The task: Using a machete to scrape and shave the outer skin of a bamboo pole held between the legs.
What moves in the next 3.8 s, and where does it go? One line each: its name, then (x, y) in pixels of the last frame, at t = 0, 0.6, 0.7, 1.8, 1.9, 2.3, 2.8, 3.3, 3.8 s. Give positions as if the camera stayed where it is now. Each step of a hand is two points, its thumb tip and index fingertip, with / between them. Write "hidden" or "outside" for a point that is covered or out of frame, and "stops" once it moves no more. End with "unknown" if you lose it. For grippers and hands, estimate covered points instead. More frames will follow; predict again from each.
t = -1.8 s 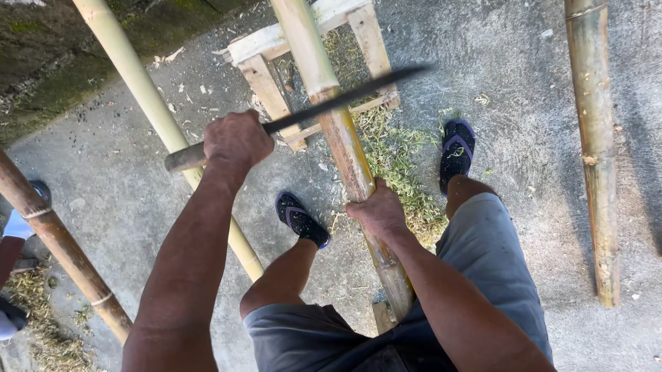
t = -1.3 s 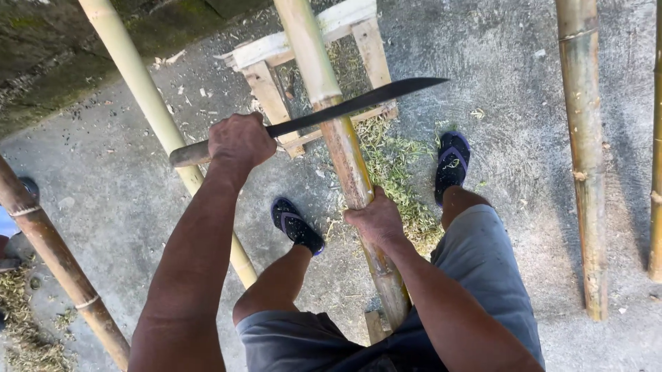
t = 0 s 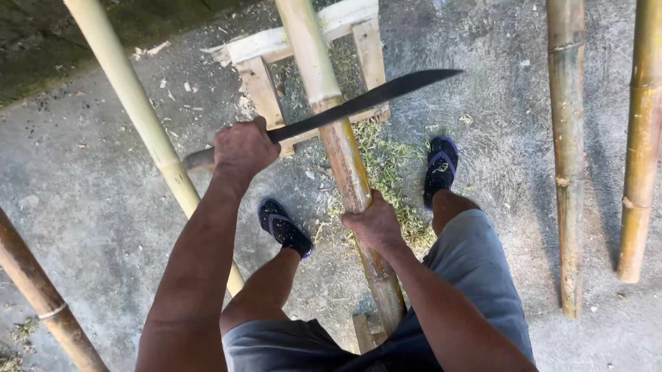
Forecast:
machete with dark blade and wooden handle: (322, 118) (333, 126) (307, 105) (298, 118) (296, 122) (337, 162) (251, 278) outside outside
left hand: (270, 133)/(258, 132) (274, 144)/(261, 141) (262, 133)/(252, 133) (282, 129)/(262, 127) (276, 132)/(261, 126) (299, 194)/(289, 192) (292, 317)/(302, 316) outside outside
right hand: (345, 216)/(364, 198) (345, 215)/(365, 196) (347, 215)/(365, 197) (350, 221)/(369, 198) (351, 223)/(369, 199) (352, 224)/(369, 204) (479, 251)/(475, 239) (505, 302)/(506, 302) (510, 297)/(504, 280)

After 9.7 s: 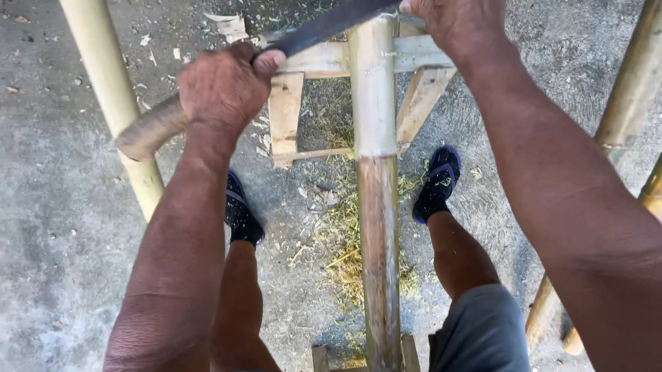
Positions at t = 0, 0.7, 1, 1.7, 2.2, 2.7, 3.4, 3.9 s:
machete with dark blade and wooden handle: (290, 43) (309, 131) (304, 91) (318, 198) (258, 319) (273, 271) (292, 290) outside
left hand: (279, 58)/(251, 70) (289, 142)/(263, 158) (289, 106)/(263, 117) (302, 210)/(285, 219) (279, 336)/(280, 335) (285, 290)/(289, 297) (301, 296)/(303, 298) outside
right hand: (410, 9)/outside (406, 115)/(409, 91) (412, 48)/(415, 24) (407, 155)/(422, 107) (354, 176)/(380, 127) (332, 8)/outside (336, 189)/(338, 140) (506, 315)/(501, 298)

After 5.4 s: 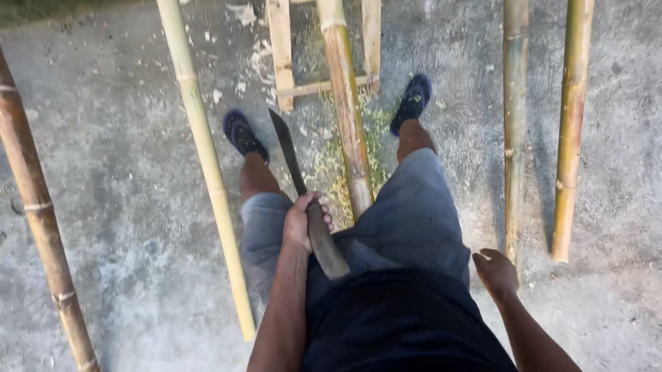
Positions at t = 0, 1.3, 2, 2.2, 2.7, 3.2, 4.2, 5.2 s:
machete with dark blade and wooden handle: (302, 193) (283, 48) (272, 14) (271, 14) (270, 16) (273, 26) (299, 128) (271, 19)
left hand: (310, 196)/(320, 198) (270, 52)/(260, 71) (269, 14)/(255, 27) (268, 16)/(254, 28) (269, 18)/(252, 27) (274, 29)/(256, 43) (292, 131)/(274, 143) (268, 20)/(249, 37)
right hand: (476, 256)/(484, 253) (329, 27)/(335, 24) (327, 0)/outside (327, 3)/(340, 1) (328, 6)/(341, 9) unknown

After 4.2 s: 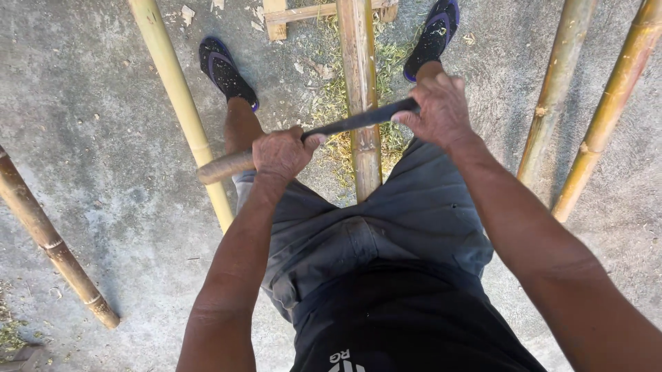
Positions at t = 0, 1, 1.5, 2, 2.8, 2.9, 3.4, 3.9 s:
machete with dark blade and wooden handle: (331, 128) outside outside outside (324, 105) (324, 124) outside outside
left hand: (324, 137)/(299, 143) outside unknown

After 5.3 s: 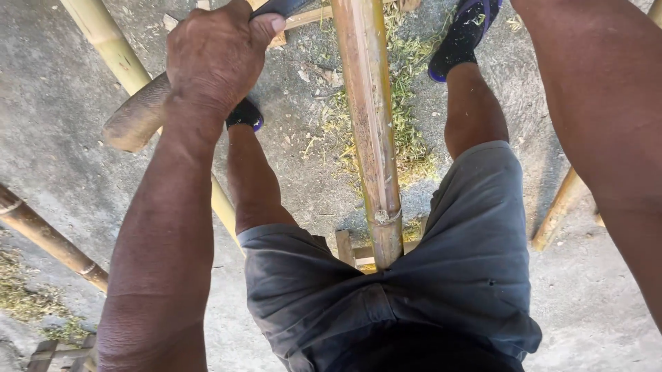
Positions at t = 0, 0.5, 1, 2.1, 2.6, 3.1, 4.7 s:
machete with dark blade and wooden handle: (281, 6) (291, 12) (321, 69) (352, 240) (310, 60) (295, 53) (282, 40)
left hand: (285, 26)/(246, 38) (284, 30)/(252, 39) (310, 92)/(279, 106) (336, 264)/(314, 260) (283, 91)/(249, 107) (274, 87)/(239, 103) (273, 64)/(236, 79)

